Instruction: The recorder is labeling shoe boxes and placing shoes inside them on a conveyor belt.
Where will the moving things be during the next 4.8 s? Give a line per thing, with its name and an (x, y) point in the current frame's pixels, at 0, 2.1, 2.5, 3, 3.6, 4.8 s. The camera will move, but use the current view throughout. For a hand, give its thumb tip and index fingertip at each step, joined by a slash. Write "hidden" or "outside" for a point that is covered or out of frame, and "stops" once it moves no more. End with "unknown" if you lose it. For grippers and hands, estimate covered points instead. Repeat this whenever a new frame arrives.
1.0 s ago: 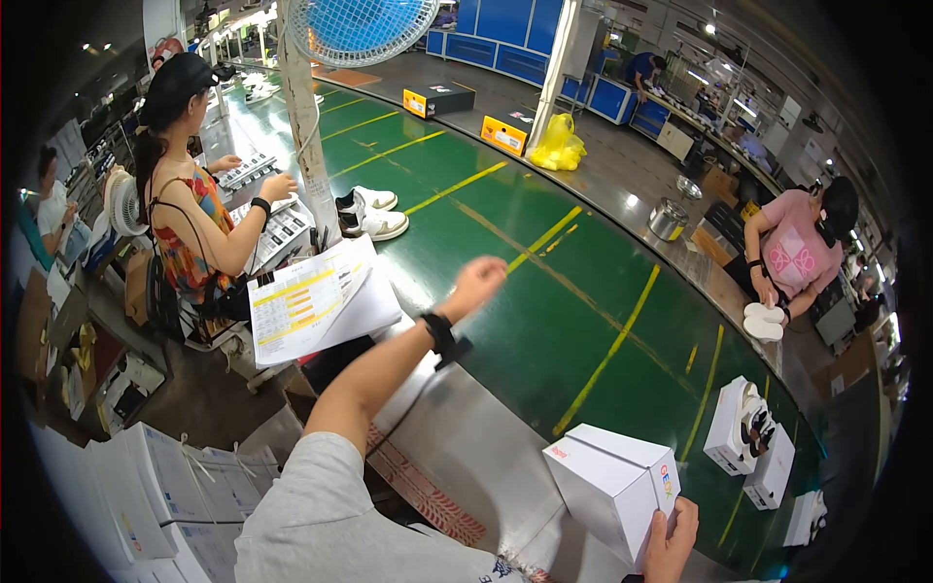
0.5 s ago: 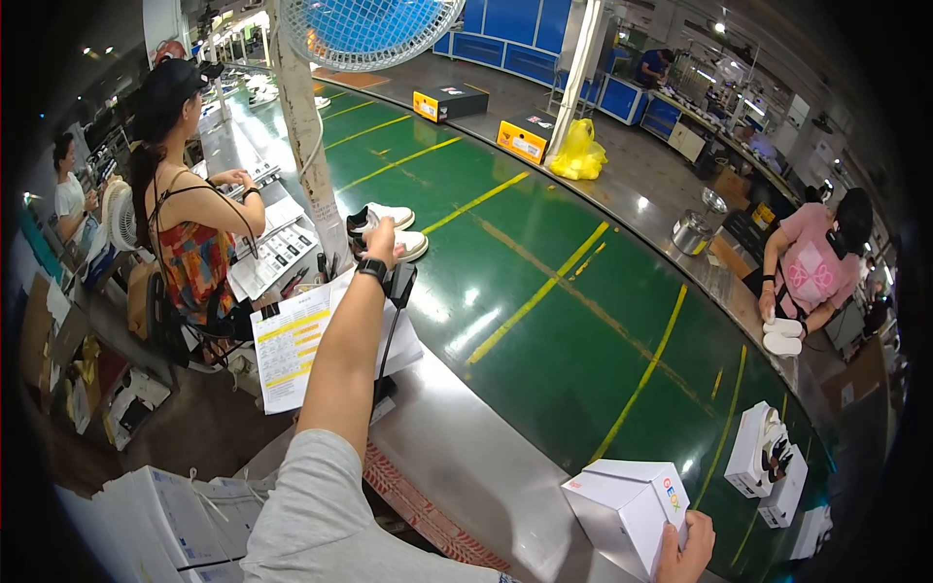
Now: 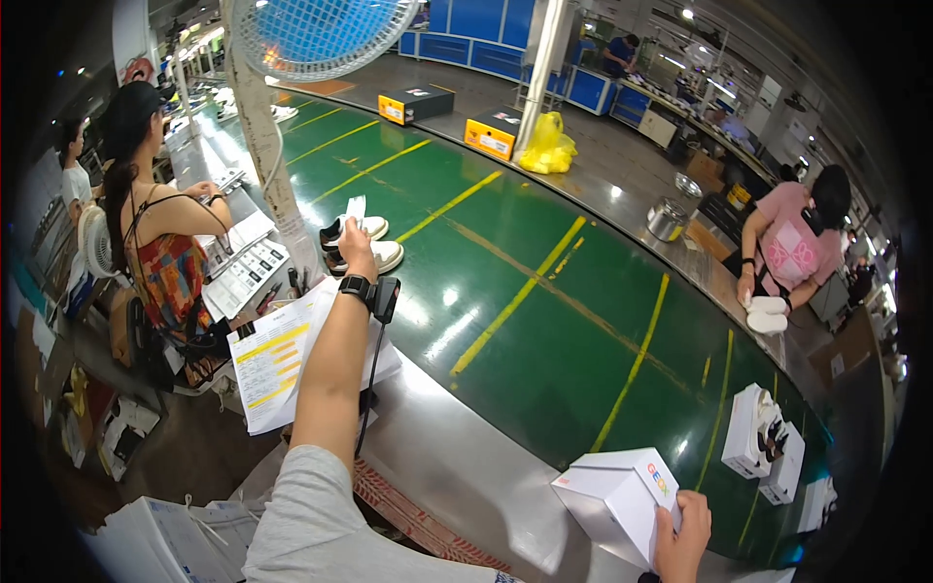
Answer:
white GEOX shoe box: (620, 503) (591, 450) (593, 451) (599, 452) (634, 473) (630, 467)
barcode label sticker: (356, 211) (597, 479) (601, 480) (610, 482) (628, 499) (643, 487)
left hand: (349, 215)/(361, 219) (562, 455)/(567, 451) (566, 459)/(572, 456) (573, 460)/(580, 457) (600, 486)/(608, 470) (554, 490)/(577, 444)
right hand: (662, 515)/(677, 498) (622, 503)/(631, 504) (629, 502)/(637, 504) (637, 502)/(646, 504) (661, 509)/(676, 497) (669, 496)/(689, 468)

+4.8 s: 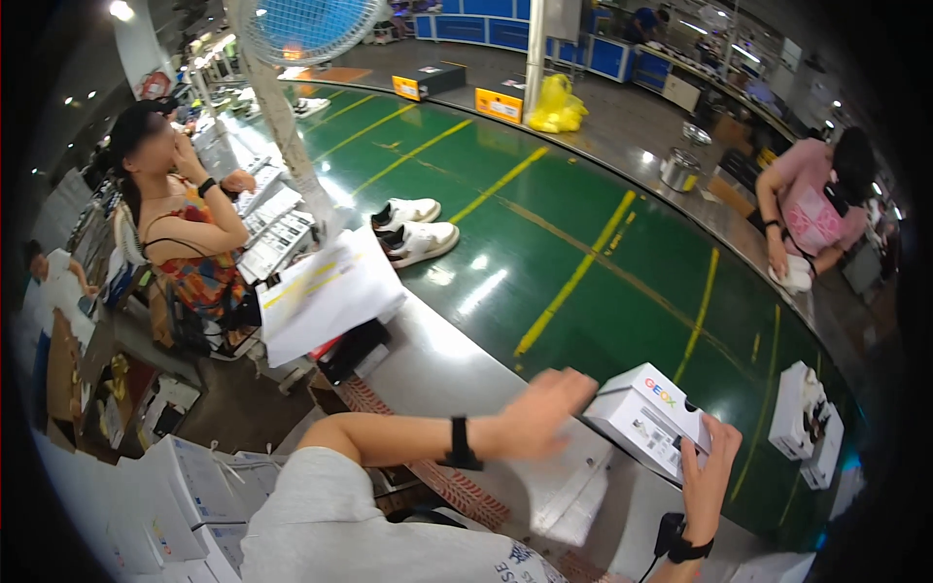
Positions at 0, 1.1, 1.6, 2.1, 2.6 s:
white GEOX shoe box: (650, 420) (656, 333) stops
barcode label sticker: (656, 434) (636, 373) (636, 373) hidden hidden
pair of white sneakers with dark heels: (413, 232) (425, 237) (652, 275) (704, 339) (685, 273)
left hand: (566, 435)/(589, 385) (400, 262)/(396, 245) (627, 285)/(614, 267) (673, 386)/(689, 367) (663, 313)/(672, 315)
right hand: (686, 450)/(709, 418) (633, 472)/(645, 459) (601, 531)/(610, 526) (594, 536)/(600, 533) (587, 539)/(594, 538)

